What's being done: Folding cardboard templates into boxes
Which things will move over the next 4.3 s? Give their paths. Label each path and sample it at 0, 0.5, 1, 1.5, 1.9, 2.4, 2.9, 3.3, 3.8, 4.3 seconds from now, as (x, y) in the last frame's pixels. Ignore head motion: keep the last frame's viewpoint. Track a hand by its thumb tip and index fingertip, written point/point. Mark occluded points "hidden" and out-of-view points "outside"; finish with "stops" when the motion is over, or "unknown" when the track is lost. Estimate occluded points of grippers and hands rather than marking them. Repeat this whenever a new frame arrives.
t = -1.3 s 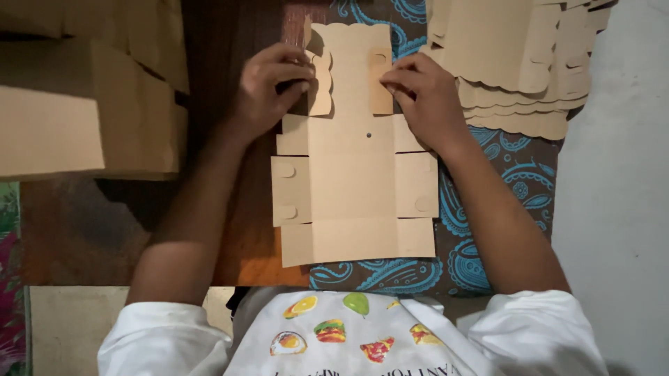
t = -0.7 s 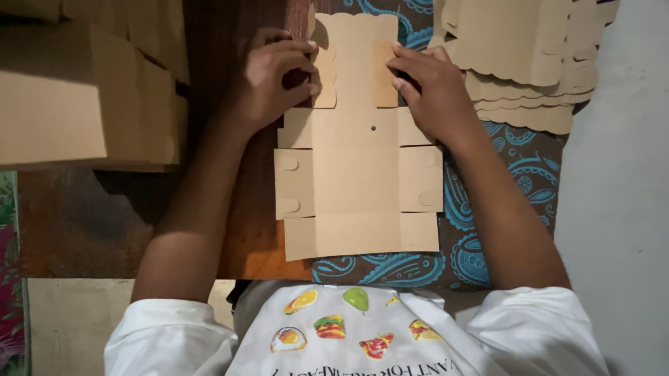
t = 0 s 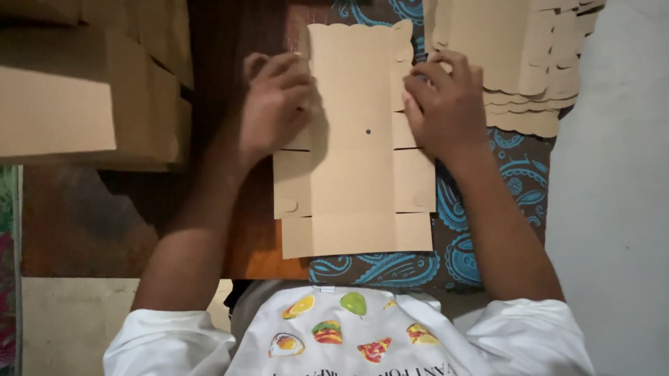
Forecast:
brown cardboard box template: (352, 142) (351, 142) (346, 101) (342, 101) (341, 101) (343, 101) (347, 61) stops
left hand: (315, 109)/(314, 100) (287, 133)/(269, 78) (281, 82)/(274, 69) (316, 119)/(314, 120) (315, 126)/(314, 119) (285, 109)/(269, 76) (283, 81)/(271, 71) (314, 117)/(319, 114) (340, 151)/(332, 100) (318, 131)/(331, 106)
right hand: (407, 96)/(405, 83) (417, 136)/(431, 89) (414, 96)/(425, 82) (383, 127)/(372, 100) (377, 128)/(370, 98) (423, 118)/(423, 82) (431, 88)/(435, 78) (402, 117)/(389, 102) (395, 125)/(387, 103) (395, 125)/(387, 103)

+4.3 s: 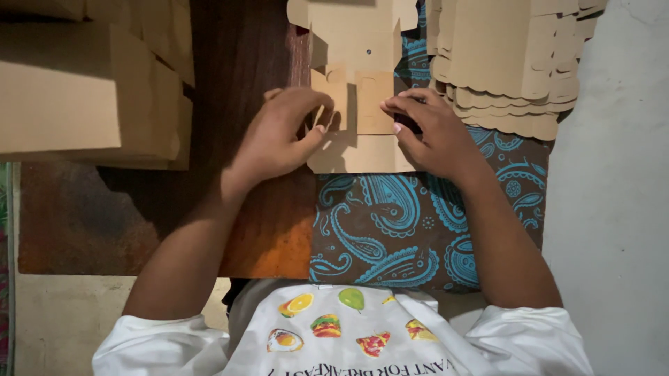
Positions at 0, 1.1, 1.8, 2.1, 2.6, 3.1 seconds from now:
left hand: (322, 131)/(335, 106) (303, 142)/(323, 114) (336, 155)/(338, 113) stops
right hand: (398, 126)/(390, 104) (435, 121)/(426, 111) (408, 172)/(405, 160) (412, 174)/(416, 166) stops

